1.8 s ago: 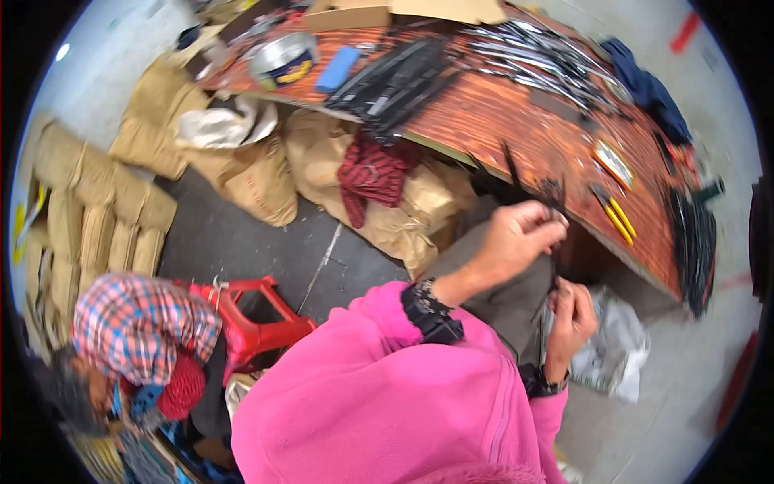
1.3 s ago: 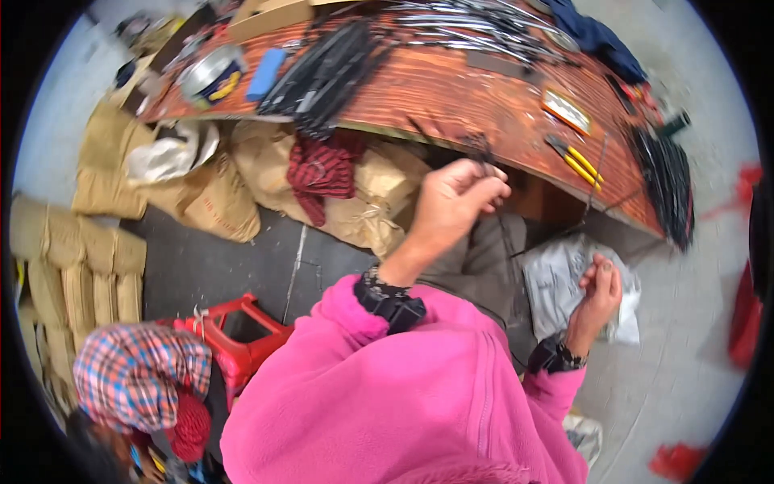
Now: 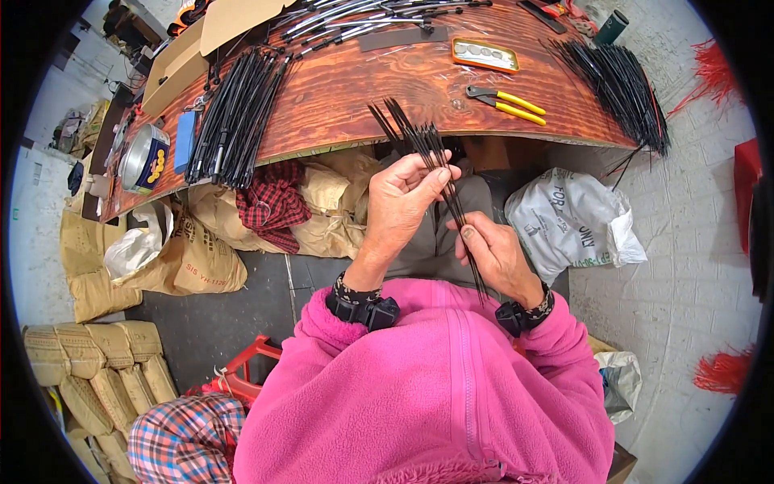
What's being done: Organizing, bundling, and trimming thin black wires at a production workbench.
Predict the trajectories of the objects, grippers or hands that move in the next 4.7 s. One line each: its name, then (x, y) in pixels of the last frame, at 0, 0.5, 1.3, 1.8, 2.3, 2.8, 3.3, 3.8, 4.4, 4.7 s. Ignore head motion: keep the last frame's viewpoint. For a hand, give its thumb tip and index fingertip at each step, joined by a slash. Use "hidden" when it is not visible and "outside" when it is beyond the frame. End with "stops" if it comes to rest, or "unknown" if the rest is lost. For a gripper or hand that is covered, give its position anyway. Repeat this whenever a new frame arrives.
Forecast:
bundle of thin black wire ribs: (443, 179) (454, 160) (466, 164) (466, 215) (460, 220) (460, 220) (461, 224) (463, 223) (463, 230) (464, 231)
left hand: (447, 172)/(447, 153) (462, 180)/(469, 171) (468, 181)/(476, 185) (479, 184)/(496, 178) (473, 170)/(500, 164) (474, 174)/(496, 167) (477, 176)/(497, 168) unknown
right hand: (466, 228)/(456, 228) (466, 205)/(453, 223) (479, 198)/(470, 216) (467, 215)/(461, 230) (473, 208)/(467, 230) (470, 209)/(470, 229) unknown

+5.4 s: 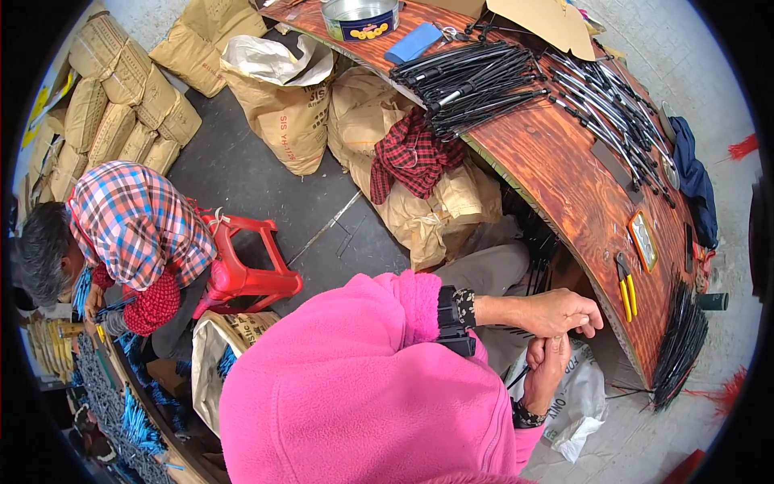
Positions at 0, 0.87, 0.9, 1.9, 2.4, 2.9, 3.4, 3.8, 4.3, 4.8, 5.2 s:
bundle of thin black wire ribs: (542, 336) (548, 310) (550, 310) (558, 312) (555, 314) (546, 304) (538, 295) (536, 294) (535, 295) (537, 284) (537, 272)
left hand: (585, 319)/(594, 327) (584, 317)/(594, 323) (584, 316)/(594, 322) (349, 347)/(352, 351) (330, 312)/(336, 319) (305, 385)/(316, 383) (312, 376)/(319, 377) (314, 334)/(313, 336) (316, 373)/(326, 373) (326, 352)/(334, 351) (405, 270)/(412, 272)

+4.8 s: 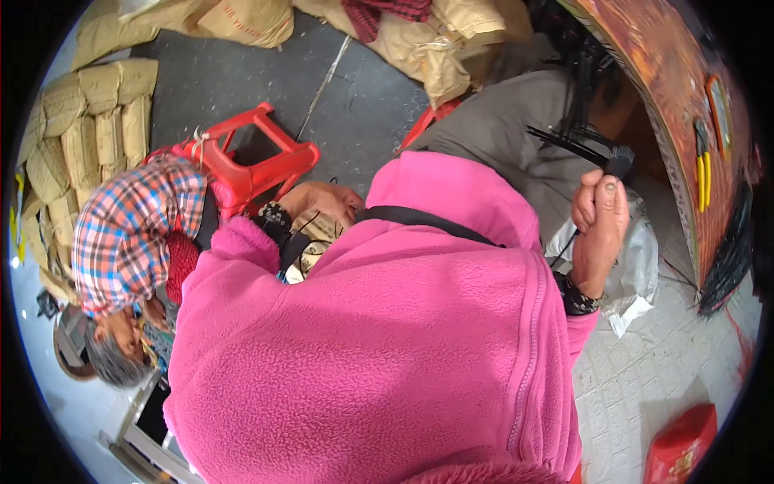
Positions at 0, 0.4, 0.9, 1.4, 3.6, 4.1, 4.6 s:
bundle of thin black wire ribs: (601, 156) (601, 136) (604, 129) (605, 136) stops
left hand: (352, 234)/(362, 226) (411, 127)/(422, 123) (582, 156)/(589, 131) (572, 152)/(571, 151) (561, 162)/(554, 168) stops
right hand: (610, 176)/(587, 177) (610, 160)/(584, 160) (627, 168)/(594, 165) (620, 159)/(590, 167) (628, 153)/(605, 161) unknown

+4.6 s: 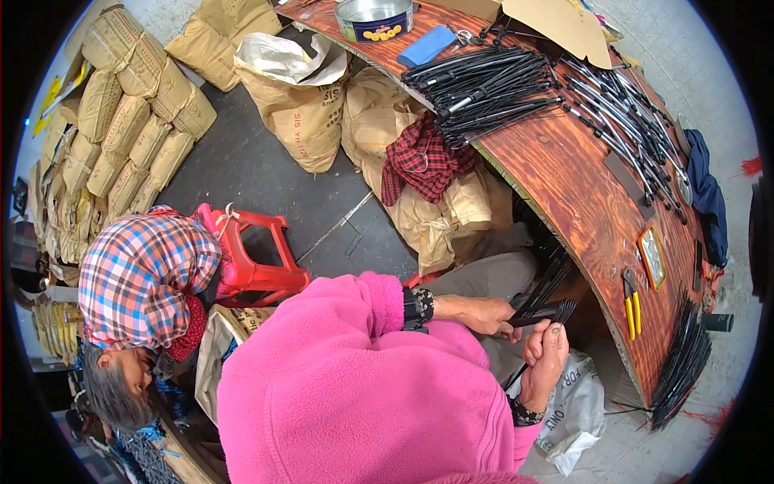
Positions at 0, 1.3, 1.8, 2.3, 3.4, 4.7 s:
bundle of thin black wire ribs: (547, 311) (545, 318) (583, 310) (604, 305) (589, 287) (585, 286)
left hand: (514, 333)/(513, 336) (516, 341)/(504, 335) (554, 316)/(558, 310) (570, 283)/(578, 281) (577, 262)/(584, 263) (576, 277)/(591, 273)
right hand: (558, 323)/(541, 329) (556, 331)/(538, 338) (593, 346)/(570, 347) unknown

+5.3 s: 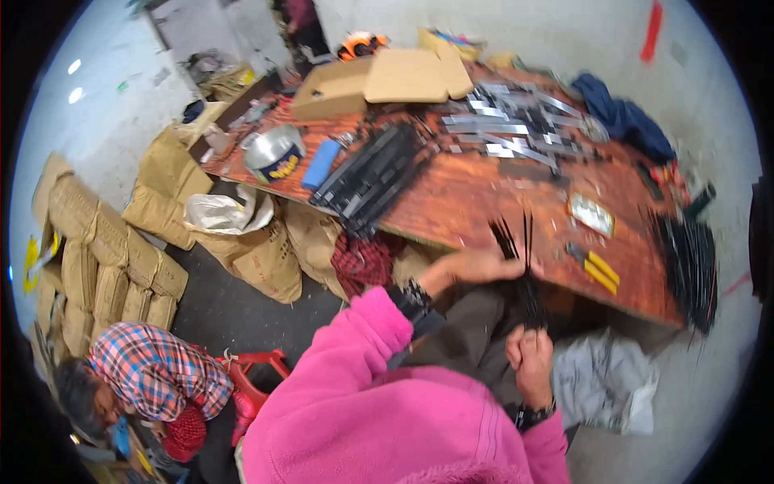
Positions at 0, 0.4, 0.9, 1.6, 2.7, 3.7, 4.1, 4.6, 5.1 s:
bundle of thin black wire ribs: (528, 293) (528, 266) (520, 229) (524, 248) stops
left hand: (524, 268)/(537, 278) (534, 239)/(539, 251) (530, 207)/(534, 213) (539, 232)/(543, 240) (534, 239)/(543, 201) (541, 217)/(549, 213) (544, 218)/(551, 214) (548, 213)/(555, 209) (549, 211)/(552, 207)
right hand: (529, 328)/(514, 344) (528, 313)/(511, 320) (517, 277)/(506, 281) (536, 295)/(535, 290) (535, 229)/(534, 227) (529, 224)/(527, 219) (532, 226)/(529, 223) (533, 225)/(533, 222) (574, 262)/(578, 249)

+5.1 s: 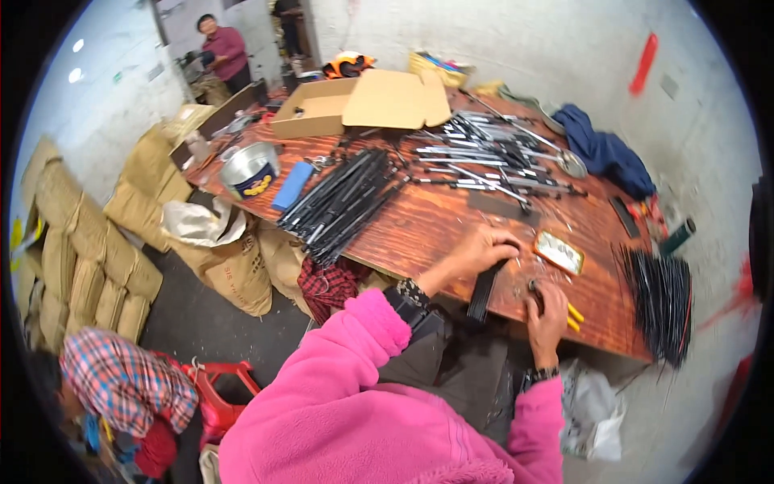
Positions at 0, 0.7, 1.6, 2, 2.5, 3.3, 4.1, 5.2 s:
yellow-handled cutting pliers: (553, 304) (578, 306) stops
right hand: (535, 299)/(540, 287) (582, 310)/(582, 302) (567, 249)/(567, 242) (577, 272)/(575, 266) (576, 257)/(574, 250) (566, 253)/(568, 251) (565, 253)/(567, 252) (540, 261)/(531, 249)

